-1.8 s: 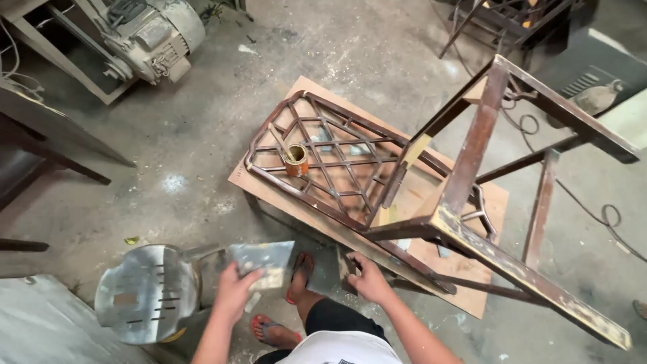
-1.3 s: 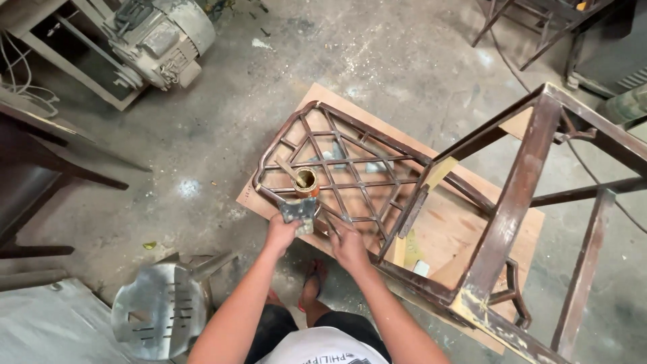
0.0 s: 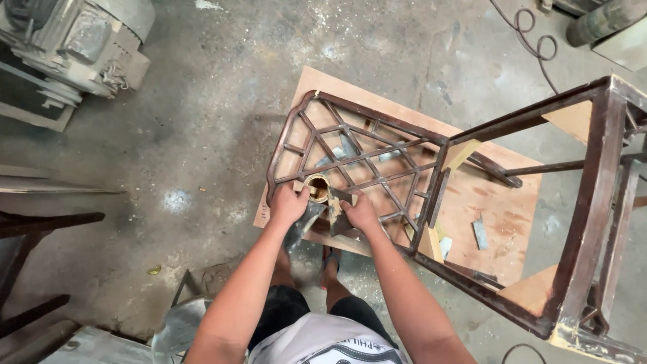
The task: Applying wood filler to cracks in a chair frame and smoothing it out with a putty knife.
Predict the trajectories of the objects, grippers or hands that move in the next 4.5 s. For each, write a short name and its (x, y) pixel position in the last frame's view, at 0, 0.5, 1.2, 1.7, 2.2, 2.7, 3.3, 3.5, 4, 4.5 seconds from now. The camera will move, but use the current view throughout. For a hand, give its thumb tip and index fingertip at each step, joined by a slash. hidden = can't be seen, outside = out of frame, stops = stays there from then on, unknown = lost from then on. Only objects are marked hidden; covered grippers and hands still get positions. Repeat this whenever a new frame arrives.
wide metal scraper: (302, 226) (295, 231) (289, 225) (285, 249) (282, 266) (283, 278) (276, 235) (278, 237) (330, 316) outside
dark putty knife with pale grip: (340, 209) (336, 209) (337, 209) (328, 212) (324, 211) (312, 213) (331, 239) (339, 249) (356, 273) (463, 362)
small orange can of wood filler: (317, 188) (317, 188) (317, 188) (317, 188) (317, 188) (286, 186) (293, 188) (291, 189) (329, 250) (434, 321)
wooden stirring stick: (303, 187) (301, 189) (298, 188) (289, 203) (288, 211) (281, 213) (275, 191) (277, 192) (341, 270) (489, 360)
left hand: (309, 188)/(304, 194) (313, 192)/(312, 190) (303, 189)/(301, 197) (291, 206)/(292, 214) (286, 215)/(288, 224) (290, 225)/(286, 231) (279, 191)/(279, 203) (280, 193)/(279, 203) (344, 277)/(333, 283) (486, 363)/outside
right hand: (338, 202)/(349, 193) (338, 201)/(345, 194) (337, 201)/(343, 193) (328, 203)/(333, 197) (322, 206)/(328, 200) (310, 203)/(316, 201) (304, 207)/(292, 176) (305, 208)/(298, 187) (361, 283)/(355, 264) outside/(468, 351)

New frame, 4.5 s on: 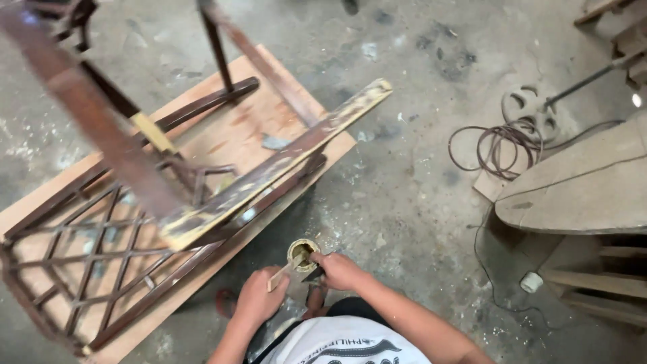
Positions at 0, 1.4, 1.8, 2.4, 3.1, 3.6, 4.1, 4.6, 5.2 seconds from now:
wide metal scraper: (267, 332) hidden (350, 143) (343, 153) (358, 159) (377, 152) (381, 136) (375, 135) (360, 127)
dark putty knife with pale grip: (314, 274) (339, 134) (367, 140) (368, 123) (341, 119) (334, 129) (340, 130) stops
small orange can of wood filler: (303, 256) (320, 140) stops
wooden stirring stick: (285, 271) hidden (329, 134) (320, 141) (324, 139) (338, 132) (345, 119) (341, 119) (329, 116)
right hand: (323, 282)/(311, 261) (347, 136)/(329, 131) (365, 134)/(356, 129) (359, 118)/(361, 112) (343, 120)/(333, 115) (337, 125)/(336, 127) (335, 124)/(335, 125) (342, 127)/(336, 129) (342, 125)/(337, 126)

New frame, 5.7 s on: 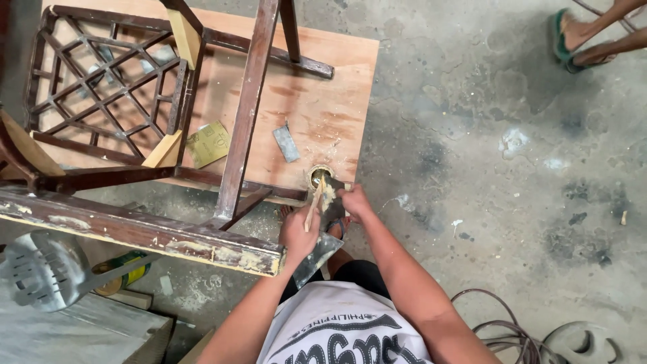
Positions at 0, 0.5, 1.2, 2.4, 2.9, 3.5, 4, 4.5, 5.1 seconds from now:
wide metal scraper: (317, 258) (310, 234) (169, 299) outside outside outside outside (225, 316) (247, 320)
dark putty knife with pale grip: (334, 197) (347, 214) (268, 334) outside outside (336, 185) (164, 146) (73, 173) (109, 186)
wooden stirring stick: (314, 204) (300, 184) stops
left hand: (315, 209)/(318, 221) (311, 197)/(308, 207) (144, 305)/(163, 284) outside outside (112, 362)/(144, 354) (157, 322)/(156, 305) (194, 255)/(159, 232) (206, 269)/(172, 250)
right hand: (340, 191)/(346, 187) (347, 213)/(351, 199) (276, 334)/(251, 334) outside outside (350, 185)/(348, 154) (187, 144)/(151, 133) (106, 165)/(49, 179) (140, 177)/(75, 193)

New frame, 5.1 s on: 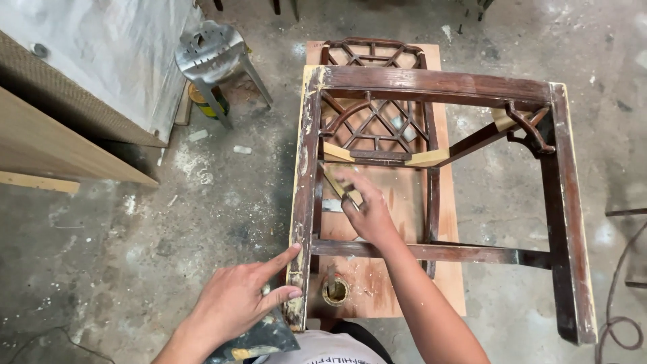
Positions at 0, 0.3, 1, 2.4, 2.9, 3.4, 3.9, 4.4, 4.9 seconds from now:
wide metal scraper: (261, 337) (258, 336) (250, 336) (251, 332) (255, 338) (256, 338) (248, 336) (236, 332) (238, 329)
dark putty knife with pale grip: (340, 187) (336, 201) (317, 159) (330, 204) (335, 182) (331, 210) (331, 214) (315, 183) (338, 223)
left hand: (299, 291)/(299, 244) (295, 289)/(300, 244) (290, 295)/(298, 247) (290, 289)/(300, 243) (292, 290)/(300, 246) (291, 289)/(300, 245) (288, 287)/(300, 245) (279, 288)/(294, 245) (281, 288)/(297, 245)
right hand: (347, 202)/(334, 171) (343, 214)/(325, 186) (349, 173)/(319, 155) (344, 229)/(311, 212) (341, 199)/(326, 174) (337, 225)/(318, 197) (331, 237)/(320, 219) (338, 210)/(311, 185) (348, 240)/(323, 203)

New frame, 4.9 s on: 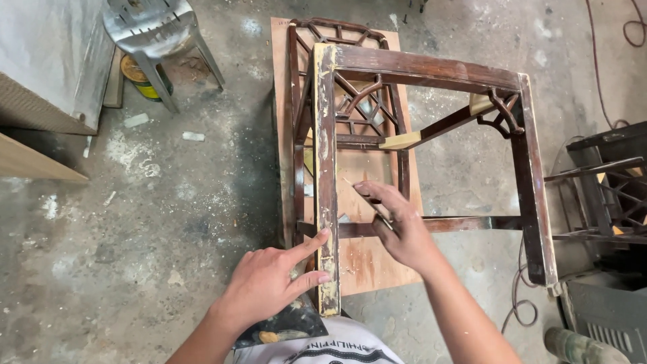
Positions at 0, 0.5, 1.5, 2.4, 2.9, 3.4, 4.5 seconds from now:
wide metal scraper: (286, 323) (291, 324) (247, 252) (250, 254) (259, 256) (262, 258) (252, 257)
dark putty knife with pale grip: (372, 205) (358, 216) (372, 215) (349, 234) (353, 234) (354, 233) (378, 223)
left hand: (327, 275)/(329, 231) (330, 275)/(330, 231) (284, 216)/(326, 169) (285, 213)/(330, 171) (294, 214)/(329, 171) (296, 219)/(333, 171) (285, 220)/(325, 173)
right hand: (381, 221)/(358, 186) (362, 234)/(355, 213) (364, 246)/(334, 219) (364, 270)/(335, 253) (357, 259)/(348, 246) (351, 267)/(346, 252) (379, 255)/(349, 236)

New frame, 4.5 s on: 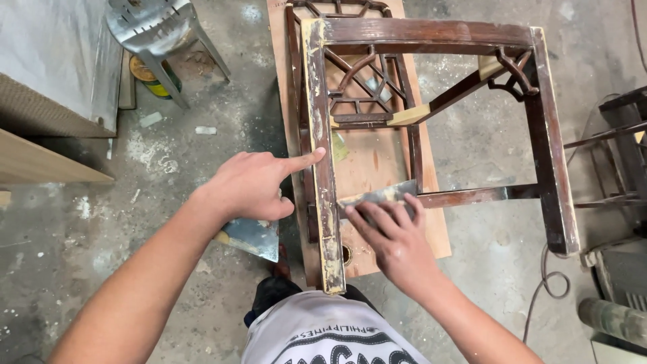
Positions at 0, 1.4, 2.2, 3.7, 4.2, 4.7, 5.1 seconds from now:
wide metal scraper: (253, 238) (226, 293) outside outside (312, 353) (282, 305) (265, 293)
dark putty knife with pale grip: (379, 197) (449, 238) outside (365, 239) (368, 255) (374, 290) (353, 226)
left hand: (282, 200)/(321, 151) (196, 254)/(228, 271) outside (346, 326)/(333, 267) (322, 287)/(331, 254) (310, 251)/(323, 202) (292, 251)/(321, 208)
right hand: (382, 230)/(350, 212) (464, 236)/(477, 241) outside (375, 253)/(363, 232) (371, 268)/(358, 246) (368, 292)/(358, 270) (370, 255)/(348, 235)

